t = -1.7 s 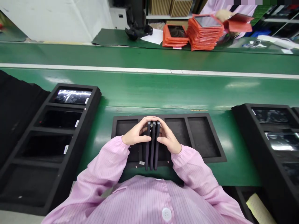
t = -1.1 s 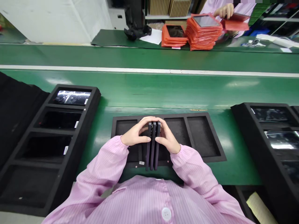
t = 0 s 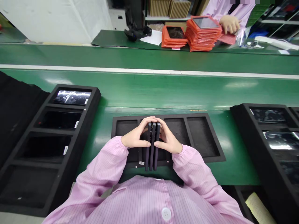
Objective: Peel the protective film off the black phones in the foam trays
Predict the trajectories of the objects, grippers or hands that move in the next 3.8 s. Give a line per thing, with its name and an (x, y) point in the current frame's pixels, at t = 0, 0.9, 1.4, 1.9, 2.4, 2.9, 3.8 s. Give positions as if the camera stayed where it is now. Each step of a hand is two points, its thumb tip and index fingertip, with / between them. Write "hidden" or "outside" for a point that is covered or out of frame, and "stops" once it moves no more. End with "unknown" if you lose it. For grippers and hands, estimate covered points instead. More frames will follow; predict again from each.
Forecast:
bunch of three black phones: (152, 146) (158, 145) (155, 154) (156, 149) (158, 150) (156, 162) (156, 159)
left hand: (152, 147)/(157, 122) (167, 168)/(143, 118) (161, 180)/(138, 139) (165, 174)/(160, 131) (168, 177)/(160, 133) (166, 184)/(159, 144) (144, 157)/(147, 126)
right hand: (153, 144)/(153, 118) (150, 166)/(162, 125) (147, 169)/(173, 138) (146, 159)/(151, 132) (146, 159)/(150, 132) (146, 162)/(150, 138) (152, 150)/(153, 134)

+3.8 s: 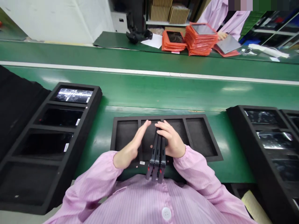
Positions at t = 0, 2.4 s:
left hand: (146, 153)/(149, 124) (121, 138)/(139, 138)

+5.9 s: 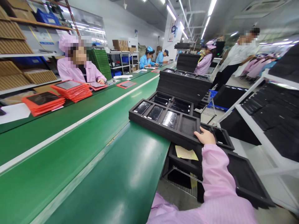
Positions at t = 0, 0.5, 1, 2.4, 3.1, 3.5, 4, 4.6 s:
black foam tray: (164, 119) (141, 113) (141, 113) (141, 113) (141, 113) (141, 113) (141, 113) hidden
black foam tray: hidden hidden hidden (80, 215) (104, 199) (112, 193) (88, 219) (90, 217)
black phone: hidden hidden hidden outside (87, 221) (96, 215) outside outside
black phone: hidden hidden hidden (94, 189) (114, 180) (121, 177) (110, 190) (110, 190)
black phone: hidden hidden hidden (106, 166) (124, 159) (131, 156) (124, 160) (124, 160)
right hand: (195, 133)/(200, 128) (193, 128)/(201, 121) (115, 176)/(110, 169) (119, 159)/(124, 148) unknown

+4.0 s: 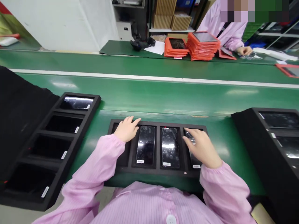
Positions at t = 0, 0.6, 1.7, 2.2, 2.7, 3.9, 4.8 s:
clear protective film: (146, 145) (146, 145) (146, 147) (146, 146) (151, 148) (137, 155) (136, 150)
left hand: (137, 126)/(139, 118) (134, 119)/(138, 121) (135, 119)/(137, 122) (135, 120)/(137, 122) (134, 119)/(137, 122) (136, 127)/(138, 123) (141, 138)/(141, 122)
right hand: (184, 136)/(184, 128) (154, 131)/(151, 129) (144, 128)/(143, 128) (151, 130)/(148, 133) (156, 128)/(154, 130) (137, 150)/(132, 149) (141, 133)/(138, 126)

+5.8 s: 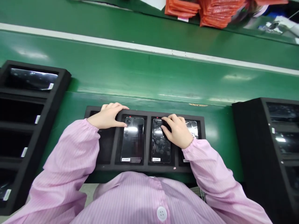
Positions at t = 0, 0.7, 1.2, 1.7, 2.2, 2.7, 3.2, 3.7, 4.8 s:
clear protective film: (161, 141) (161, 141) (166, 142) (165, 142) (164, 143) (161, 142) (162, 143) (164, 143) (155, 140)
left hand: (128, 124)/(128, 109) (128, 124)/(129, 110) (128, 124)/(128, 110) (151, 137)/(155, 115) (151, 133)/(158, 115) (148, 116)/(150, 117) (152, 138)/(150, 139) (155, 137)/(158, 116) (158, 135)/(157, 109)
right hand: (162, 125)/(161, 119) (165, 124)/(163, 127) (173, 124)/(172, 126) (173, 124)/(173, 126) (173, 125)/(172, 127) (172, 128)/(170, 130) (174, 127)/(173, 130) (167, 127)/(167, 121) unknown

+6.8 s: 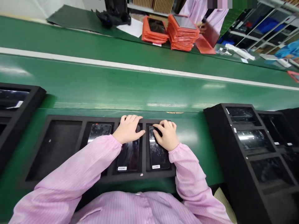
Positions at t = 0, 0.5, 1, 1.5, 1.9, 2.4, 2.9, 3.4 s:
black phone: (159, 148) (159, 148) (159, 148) (159, 148) (159, 148) (159, 148) (166, 157) (154, 160)
left hand: (143, 130)/(142, 118) (143, 131)/(142, 118) (143, 131)/(142, 118) (146, 139)/(143, 116) (149, 141)/(143, 116) (143, 143)/(135, 123) (138, 149)/(130, 129) (119, 145)/(121, 130)
right hand: (154, 130)/(153, 126) (165, 132)/(164, 134) (166, 132)/(166, 130) (159, 134)/(155, 133) (159, 134)/(155, 127) (154, 149)/(159, 138) (166, 148)/(168, 134) (166, 150)/(172, 138)

